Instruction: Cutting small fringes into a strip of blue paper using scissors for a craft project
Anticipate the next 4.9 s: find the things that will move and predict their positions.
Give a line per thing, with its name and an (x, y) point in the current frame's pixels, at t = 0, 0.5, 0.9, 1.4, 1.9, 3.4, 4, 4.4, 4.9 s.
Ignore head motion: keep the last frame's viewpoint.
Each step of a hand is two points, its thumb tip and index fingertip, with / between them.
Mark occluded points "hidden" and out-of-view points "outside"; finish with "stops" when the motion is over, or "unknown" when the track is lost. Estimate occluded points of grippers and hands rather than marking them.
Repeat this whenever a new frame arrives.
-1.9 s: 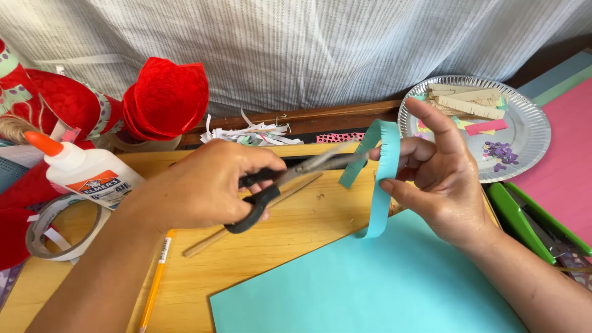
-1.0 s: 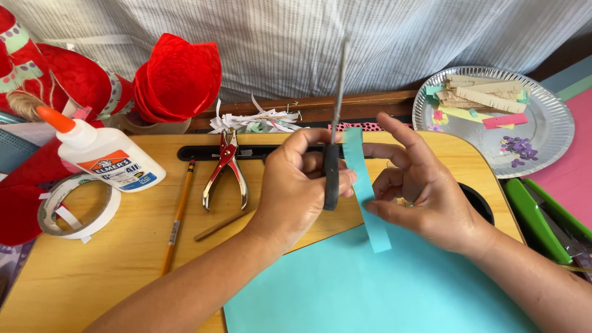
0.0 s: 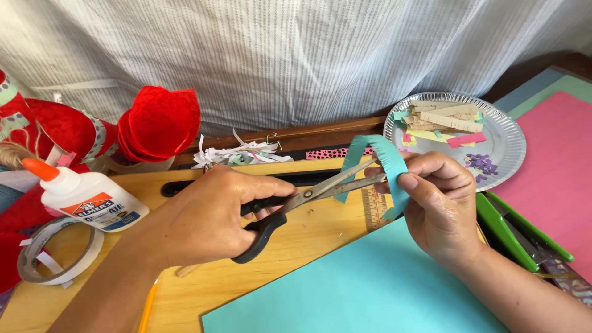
black-handled scissors: (298, 199) (324, 206) (331, 207) (332, 206) (333, 206) (328, 205) (327, 207) (327, 208) (317, 253)
fringed blue paper strip: (383, 150) (370, 155) (368, 158) (368, 158) (368, 157) (372, 154) (371, 155) (371, 152) (342, 192)
left hand: (252, 228)/(304, 215) (280, 232)/(309, 233) (296, 236)/(331, 193) (296, 238)/(333, 196) (291, 234)/(333, 199) (281, 230)/(326, 199) (279, 237)/(325, 196) (281, 236)/(325, 199) (297, 290)/(318, 246)
right hand: (405, 177)/(406, 180) (396, 189)/(396, 182) (391, 192)/(394, 189) (391, 192)/(395, 189) (392, 189)/(398, 188) (396, 188)/(406, 183) (395, 190)/(397, 187) (392, 190)/(400, 186) (370, 220)/(370, 217)

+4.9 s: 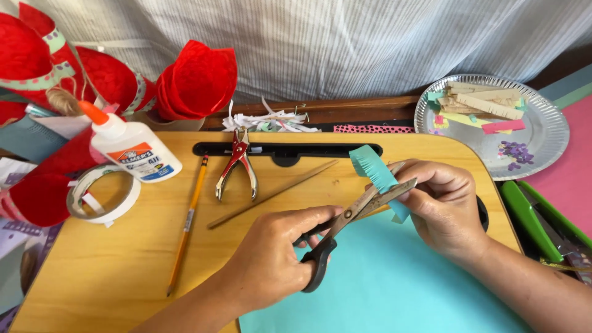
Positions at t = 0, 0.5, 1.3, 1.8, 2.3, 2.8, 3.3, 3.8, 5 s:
left hand: (320, 252)/(343, 214) (321, 264)/(342, 217) (321, 262)/(342, 217) (317, 264)/(338, 217) (316, 262)/(340, 220) (317, 262)/(338, 219) (310, 258)/(334, 213) (312, 256)/(333, 214) (309, 261)/(336, 218)

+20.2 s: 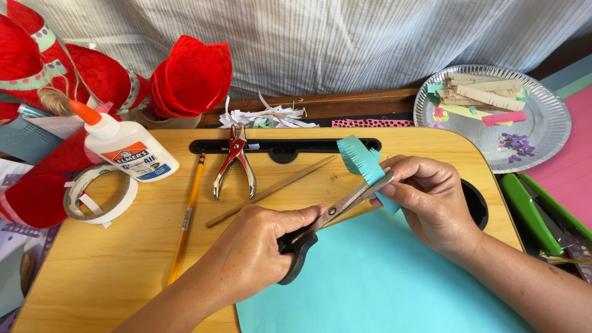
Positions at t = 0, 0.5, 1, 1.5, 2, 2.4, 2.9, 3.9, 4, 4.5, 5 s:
black-handled scissors: (326, 216) (327, 215) (327, 216) (327, 215) (326, 216) (327, 213) (325, 230) (331, 248) stops
fringed blue paper strip: (362, 157) (362, 157) (362, 157) (362, 157) (362, 157) (363, 158) (378, 153) (359, 169) (359, 170) (312, 166) (314, 172)
left hand: (305, 245)/(327, 209) (306, 243)/(326, 210) (306, 247)/(326, 211) (307, 245)/(327, 211) (304, 244)/(326, 209) (304, 248)/(328, 205) (285, 252)/(325, 207) (376, 242)/(369, 190) (384, 215)/(376, 190) (308, 146)/(306, 126) (340, 168)/(338, 161)
right hand: (385, 189)/(388, 187) (385, 188)/(386, 185) (386, 188)/(386, 187) (386, 187)/(387, 186) (384, 188)/(384, 186) (393, 181)/(397, 180) (412, 166)/(418, 161) (402, 174)/(399, 168) (399, 178)/(393, 173) (398, 173)/(392, 164) (405, 157)/(389, 145)

